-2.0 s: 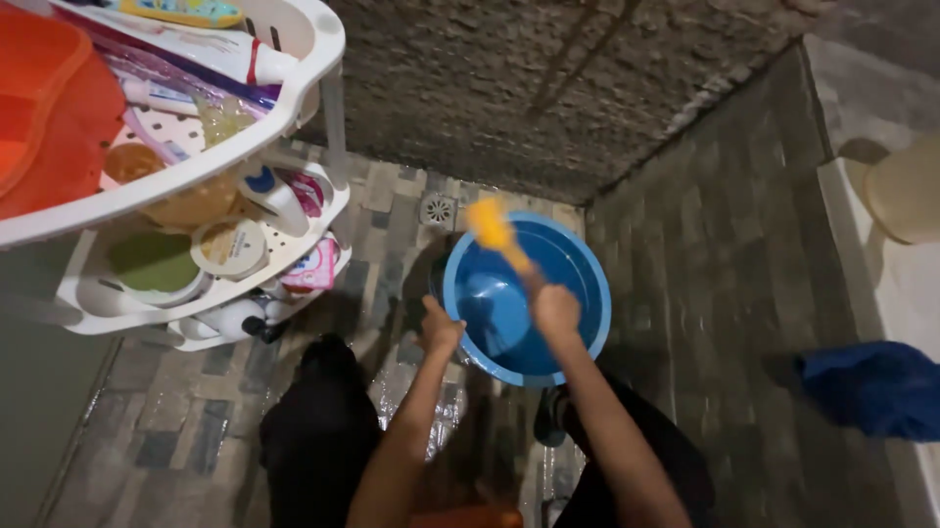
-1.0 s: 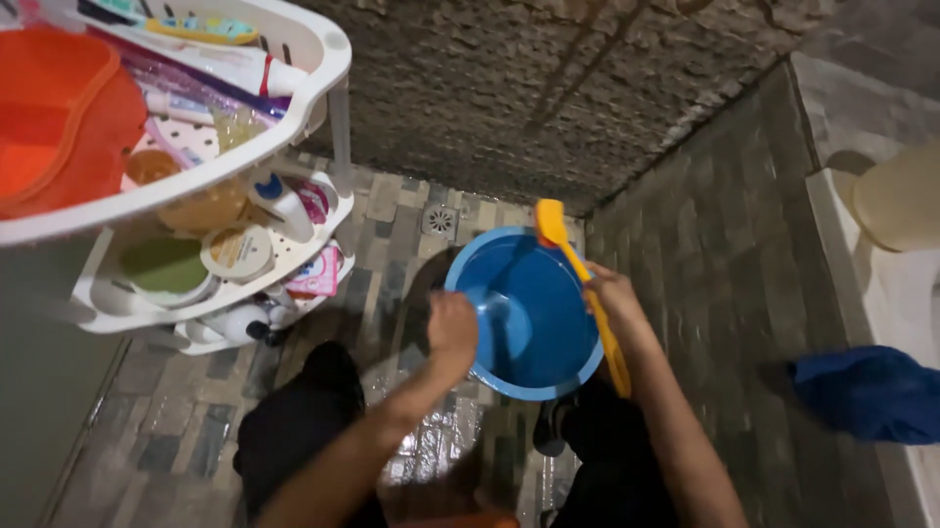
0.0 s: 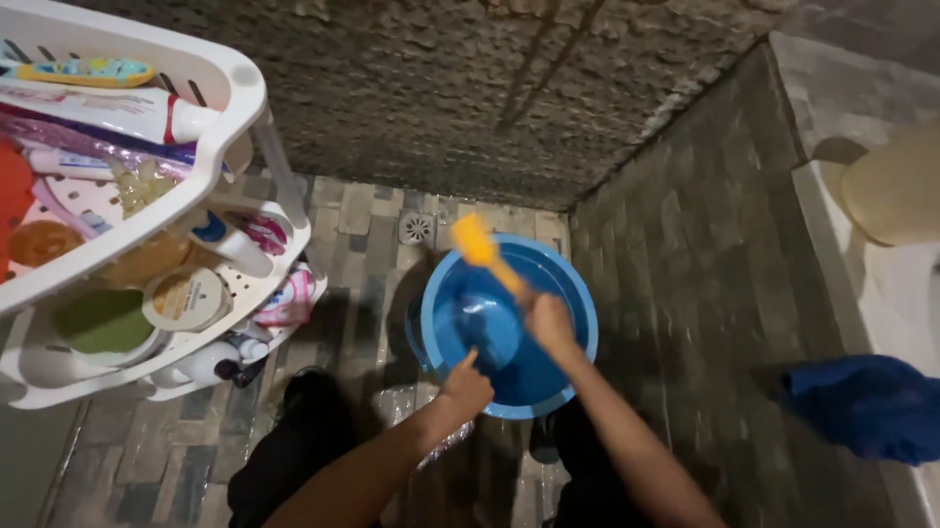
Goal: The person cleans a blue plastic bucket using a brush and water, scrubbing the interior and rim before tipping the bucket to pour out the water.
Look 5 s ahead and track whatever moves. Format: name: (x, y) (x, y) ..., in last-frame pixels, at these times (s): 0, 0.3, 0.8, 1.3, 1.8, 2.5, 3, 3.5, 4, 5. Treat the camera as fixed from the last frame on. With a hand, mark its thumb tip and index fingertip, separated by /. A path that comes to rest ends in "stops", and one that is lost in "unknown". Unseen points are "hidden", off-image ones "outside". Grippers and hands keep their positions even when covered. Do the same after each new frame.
blue plastic bucket: (508, 326) (510, 322) (509, 315) (501, 313) (507, 312) stops
yellow long-handled scrub brush: (515, 289) (505, 296) (517, 284) (532, 286) (491, 311) (506, 276) (504, 284) (557, 264) (577, 263) (533, 268)
left hand: (476, 393)/(474, 399) (483, 391)/(479, 396) (494, 392)/(492, 395) (465, 377)/(468, 370) (482, 385)/(480, 389) (484, 386)/(483, 387) (485, 384)/(483, 384) (470, 381)/(472, 366) (475, 377)/(472, 372) (464, 384)/(464, 376)
right hand: (528, 299)/(532, 303) (515, 300)/(517, 305) (518, 298)/(519, 297) (525, 285)/(528, 270) (506, 308)/(499, 298) (506, 282)/(508, 284) (499, 293)/(500, 280) (560, 270)/(557, 255) (573, 289)/(567, 268) (535, 277)/(536, 283)

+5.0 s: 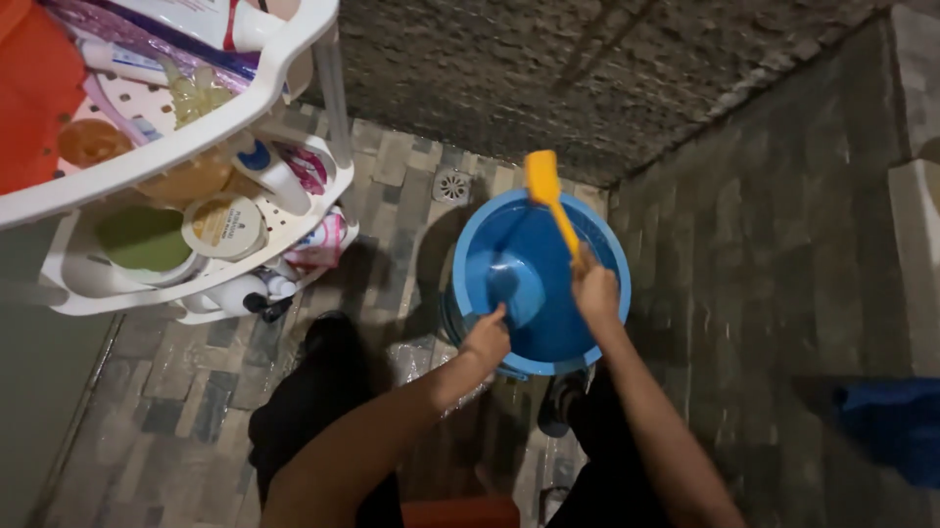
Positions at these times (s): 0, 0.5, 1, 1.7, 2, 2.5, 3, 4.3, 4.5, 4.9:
blue plastic bucket: (540, 282) (538, 277) (534, 282) (534, 279) (530, 283) (536, 278) (538, 278) (519, 271) stops
yellow long-handled scrub brush: (574, 246) (560, 254) (548, 268) (547, 272) (536, 280) (591, 257) (524, 279) (499, 293) (532, 243) (545, 253)
right hand: (576, 256)/(575, 262) (557, 268)/(562, 246) (557, 274)/(565, 251) (556, 281)/(560, 260) (552, 284)/(560, 259) (579, 265)/(592, 249) (540, 289)/(538, 259) (524, 297)/(516, 276) (531, 258)/(536, 239) (540, 271)/(547, 252)

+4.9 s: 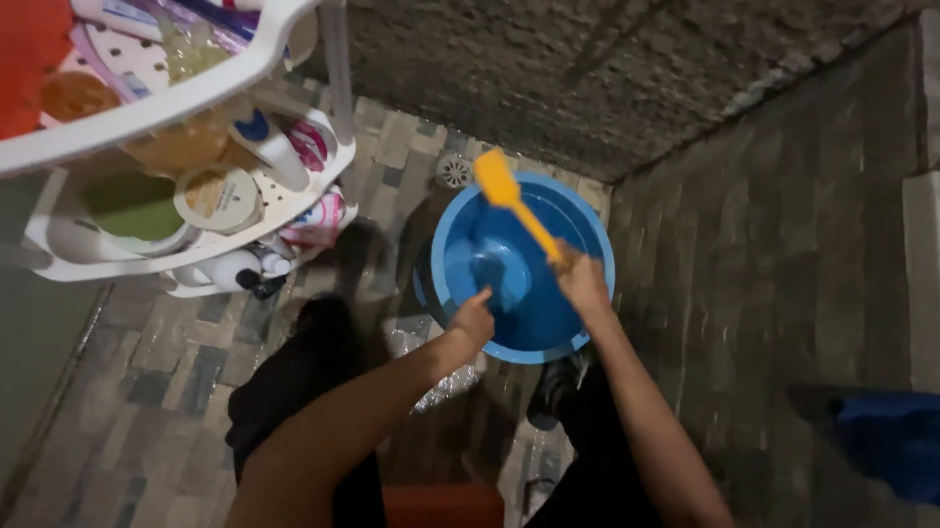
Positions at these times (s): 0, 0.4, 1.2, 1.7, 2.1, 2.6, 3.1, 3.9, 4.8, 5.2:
yellow long-handled scrub brush: (549, 248) (503, 279) (542, 249) (614, 248) (581, 243) (579, 263) (603, 267) (640, 250) (634, 246) (639, 255)
left hand: (472, 349)/(470, 336) (471, 343)/(471, 332) (471, 344)/(474, 329) (472, 340)/(477, 326) (481, 339)/(479, 339) (489, 331)/(487, 330) (470, 315)/(471, 309) (464, 320)/(467, 309) (468, 322)/(470, 310) (471, 319)/(472, 306)
right hand: (543, 266)/(551, 247) (524, 286)/(528, 261) (537, 259)/(546, 239) (614, 257)/(621, 249) (582, 258)/(592, 242) (578, 276)/(589, 260) (604, 267)/(608, 276) (637, 264)/(651, 254) (642, 258)/(644, 261) (638, 251)/(641, 264)

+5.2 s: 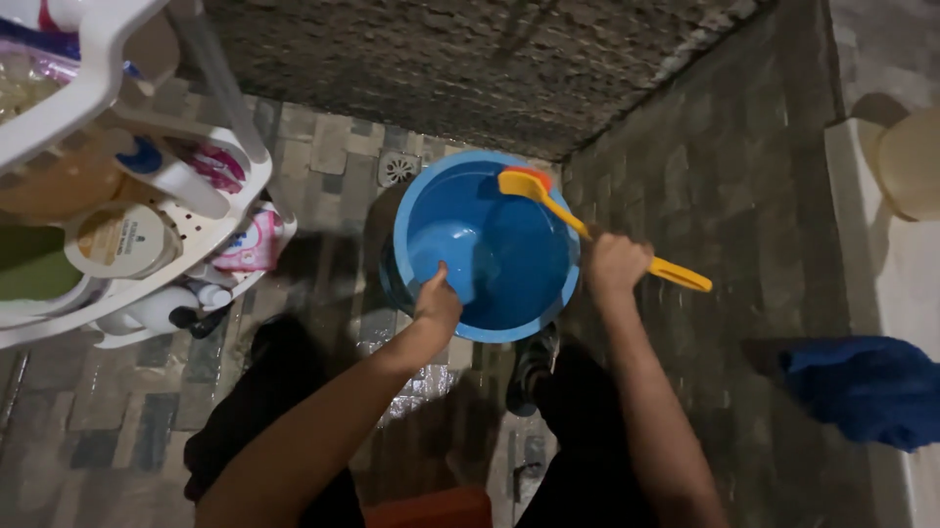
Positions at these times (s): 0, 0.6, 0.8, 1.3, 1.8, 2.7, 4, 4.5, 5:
blue plastic bucket: (486, 246) (487, 248) (488, 247) (488, 247) (493, 257) (478, 261) (488, 272) (490, 268) (475, 268)
yellow long-handled scrub brush: (592, 235) (575, 243) (564, 238) (586, 243) (522, 244) (551, 273) (581, 228) (599, 274) (619, 275)
left hand: (436, 321)/(436, 307) (437, 321)/(438, 311) (438, 324)/(439, 312) (442, 321)/(443, 315) (449, 315)/(446, 320) (427, 332)/(427, 327) (441, 335)/(436, 339) (447, 341)/(442, 335) (460, 343)/(463, 338)
right hand: (590, 231)/(596, 243) (579, 242)/(583, 246) (567, 238)/(566, 236) (574, 247)/(585, 244) (515, 252)/(527, 242) (551, 293)/(556, 265) (587, 237)/(587, 238) (591, 269)/(591, 270) (614, 278)/(611, 271)

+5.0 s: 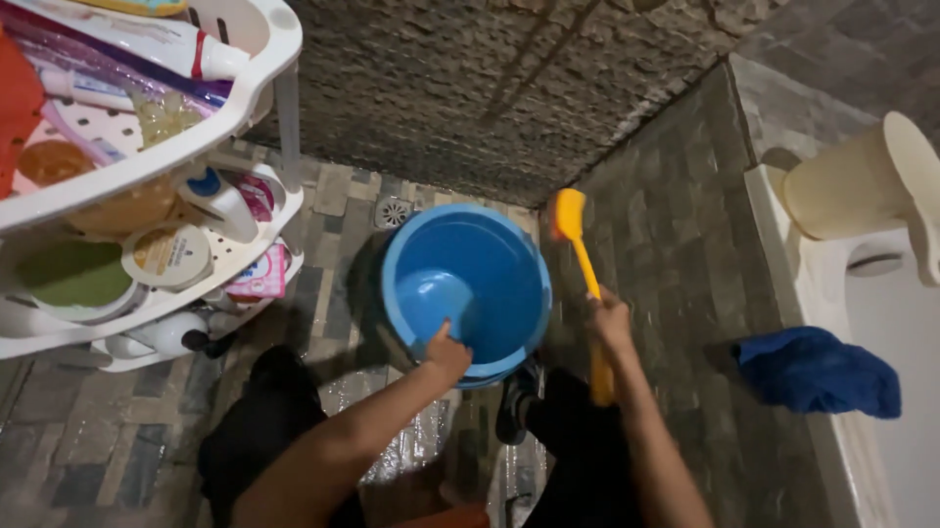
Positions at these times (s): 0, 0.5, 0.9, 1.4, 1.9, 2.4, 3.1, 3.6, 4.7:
yellow long-handled scrub brush: (593, 290) (502, 283) (470, 272) (470, 264) (539, 267) (488, 279) (484, 284) (488, 278) (511, 272)
left hand: (454, 361)/(455, 358) (437, 355)/(435, 356) (444, 358)/(441, 358) (447, 365)/(443, 367) (457, 366)/(455, 367) (425, 363)/(419, 367) (445, 379)/(441, 383) (451, 378)/(450, 380) (450, 377)/(449, 377)
right hand: (589, 293)/(586, 288) (498, 282)/(502, 276) (473, 283)/(483, 267) (471, 274)/(481, 265) (532, 266)/(535, 272) (491, 284)/(496, 278) (471, 288)/(481, 276) (482, 293)/(492, 285) (515, 273)/(519, 263)

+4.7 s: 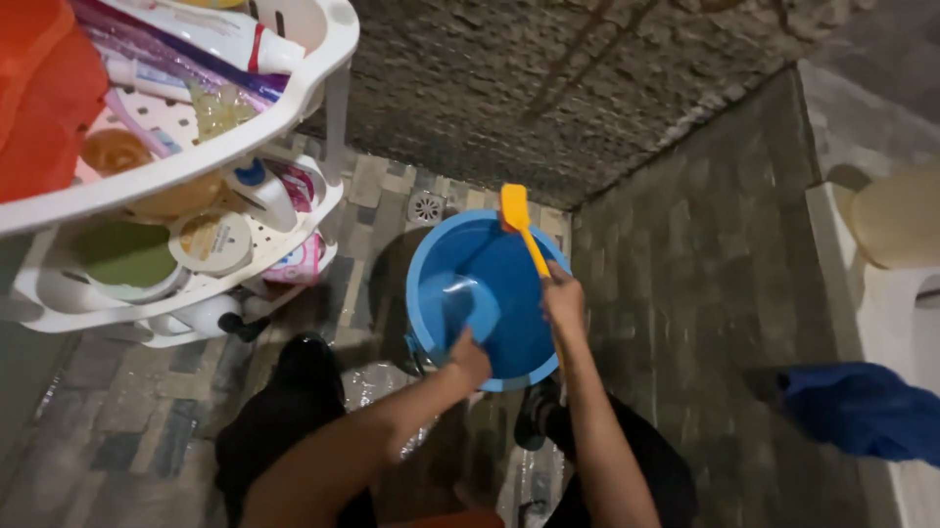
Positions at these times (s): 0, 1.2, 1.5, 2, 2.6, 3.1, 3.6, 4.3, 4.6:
yellow long-handled scrub brush: (542, 271) (527, 262) (495, 264) (532, 283) (529, 264) (497, 287) (548, 272) (514, 285) (510, 280)
left hand: (472, 372)/(470, 372) (480, 377)/(476, 379) (477, 378)/(475, 381) (433, 360)/(434, 350) (476, 376)/(472, 372) (449, 349)/(446, 342) (465, 358)/(462, 351) (473, 370)/(471, 368) (470, 369)/(468, 368)
right hand: (547, 273)/(551, 263) (517, 270)/(524, 271) (494, 270)/(500, 271) (526, 295)/(526, 287) (517, 283)/(525, 280) (508, 292)/(513, 278) (534, 278)/(543, 281) (516, 290)/(523, 280) (513, 287)/(516, 268)

